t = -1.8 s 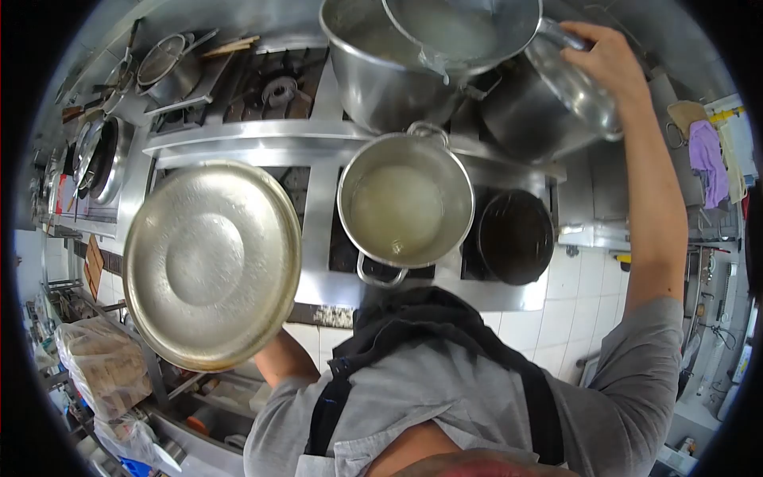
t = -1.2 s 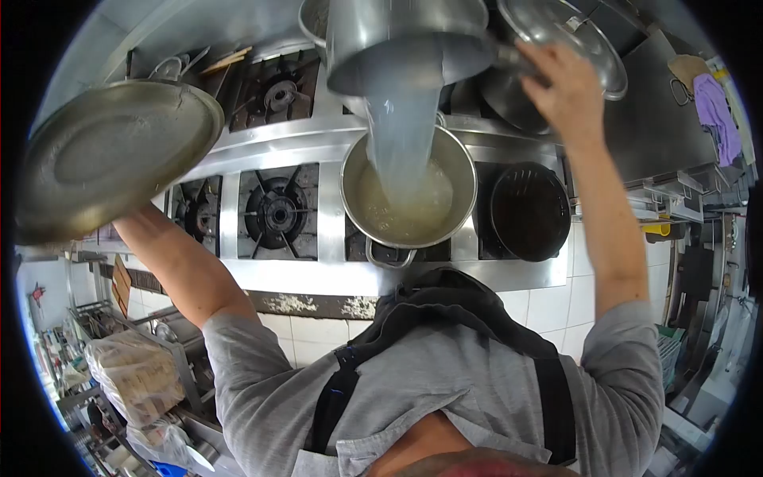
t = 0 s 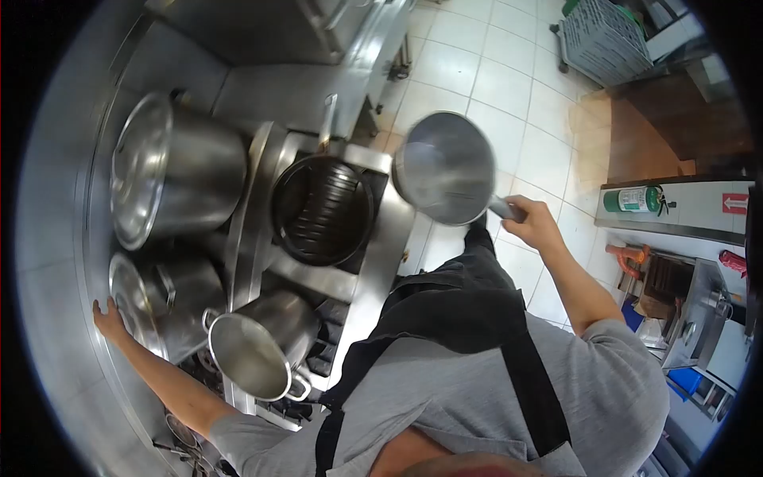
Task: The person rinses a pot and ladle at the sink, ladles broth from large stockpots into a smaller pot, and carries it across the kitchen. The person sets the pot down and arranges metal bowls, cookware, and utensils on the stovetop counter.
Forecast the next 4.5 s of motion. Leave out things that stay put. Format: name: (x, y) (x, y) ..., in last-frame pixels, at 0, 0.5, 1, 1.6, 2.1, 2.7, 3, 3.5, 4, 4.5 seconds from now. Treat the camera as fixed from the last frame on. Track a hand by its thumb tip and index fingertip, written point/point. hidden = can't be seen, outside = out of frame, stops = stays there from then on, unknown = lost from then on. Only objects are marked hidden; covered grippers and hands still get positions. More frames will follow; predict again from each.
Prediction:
small steel saucepan with long handle: (446, 168) (594, 161) (553, 49) outside outside stops
left hand: (109, 296)/(95, 297) (462, 173)/(453, 165) (435, 58)/(425, 57) (438, 55)/(433, 63) (513, 23)/(512, 33) (579, 82)/(578, 87) (577, 83)/(577, 84) (543, 28)/(544, 33) (524, 4)/(525, 13) outside
right hand: (507, 222)/(504, 202) (598, 185)/(603, 192) (575, 76)/(578, 78) outside outside outside outside outside outside outside

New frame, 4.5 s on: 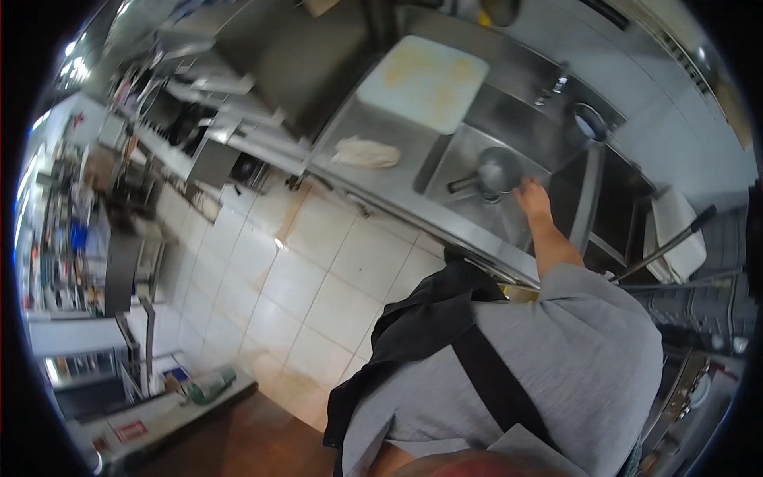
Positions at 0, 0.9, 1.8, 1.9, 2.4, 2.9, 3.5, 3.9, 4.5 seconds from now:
left hand: (363, 379)/(361, 377) (399, 349)/(392, 344) (398, 348)/(390, 344) (403, 333)/(394, 332) (400, 331)/(393, 330) (314, 324)/(311, 322) (78, 364)/(70, 358) (71, 354)/(67, 353) (64, 358)/(62, 358)
right hand: (518, 189)/(525, 180) (551, 98)/(552, 99) (554, 102)/(556, 102) (556, 100)/(558, 103) (557, 92)/(559, 99) (504, 164)/(501, 157) (310, 224)/(316, 218) (148, 243)/(149, 238) (148, 256)/(149, 253)

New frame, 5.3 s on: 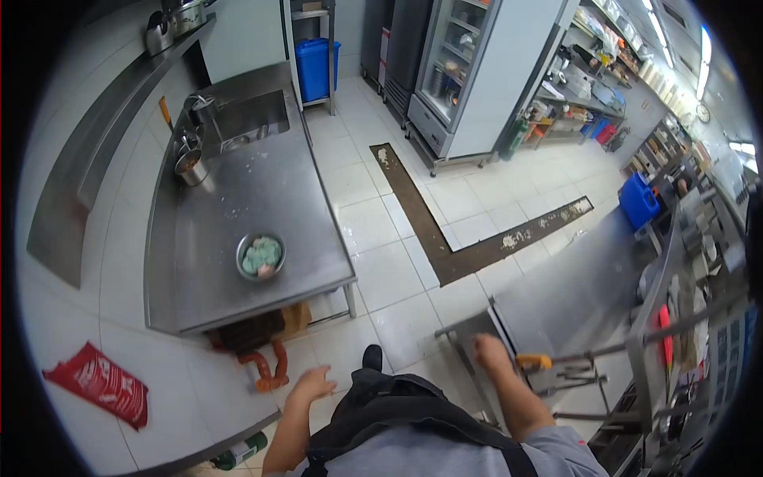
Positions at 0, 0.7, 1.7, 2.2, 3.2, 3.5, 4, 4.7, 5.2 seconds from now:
left hand: (336, 385)/(329, 368) (384, 241)/(379, 240) (366, 141)/(366, 145) (374, 135)/(374, 138) (472, 213)/(475, 218) (476, 257)/(478, 265) (491, 409)/(490, 417) (511, 473)/(513, 472) outside
right hand: (476, 351)/(473, 346) (468, 214)/(466, 212) (455, 112)/(458, 114) (456, 124)/(459, 128) (396, 233)/(394, 238) (400, 263)/(397, 270) (350, 361)/(346, 358) outside outside

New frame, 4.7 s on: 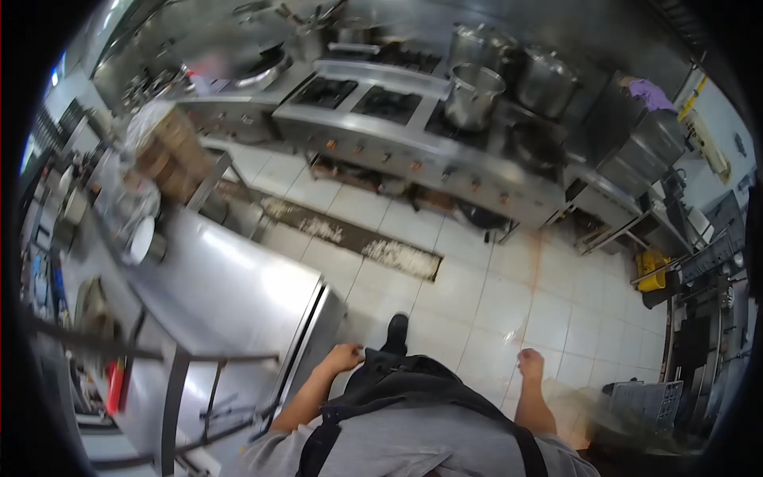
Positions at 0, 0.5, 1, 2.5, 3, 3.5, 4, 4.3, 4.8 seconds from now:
medium two-handled steel pot: (473, 97) (473, 97) (477, 91) (265, 78) (215, 79) (179, 87) (150, 101) (139, 111) (136, 104)
left hand: (363, 358)/(361, 347) (424, 155)/(421, 153) (463, 83)/(449, 89) (239, 78)/(237, 84) (197, 77)/(195, 83) (166, 87)/(167, 91) (142, 102)/(142, 104) (130, 111)/(131, 114) (128, 105)/(128, 108)
right hand: (520, 355)/(522, 354) (511, 264)/(512, 265) (507, 84)/(505, 94) (278, 54)/(284, 54) (225, 58)/(230, 56) (183, 66)/(188, 64) (154, 84)/(159, 82) (143, 95)/(147, 93) (140, 89)/(142, 88)

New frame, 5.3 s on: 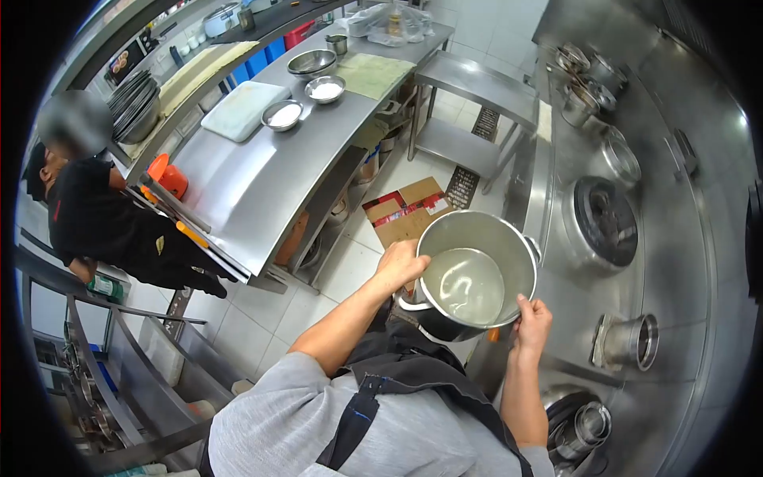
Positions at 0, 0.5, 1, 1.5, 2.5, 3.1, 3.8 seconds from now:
medium two-handled steel pot: (473, 274) (312, 164) (235, 162) (233, 174) (231, 165) (241, 168) (410, 271)
left hand: (422, 260)/(422, 252) (271, 191)/(271, 185) (198, 193)/(199, 196) (195, 165)/(185, 166) (196, 178)/(188, 188) (206, 179)/(206, 180) (380, 234)/(380, 234)
right hand: (520, 295)/(526, 312) (365, 174)/(377, 180) (264, 142)/(271, 146) (440, 250)/(443, 251) (488, 301)/(488, 301) (408, 276)/(414, 275) (400, 425)/(401, 425)

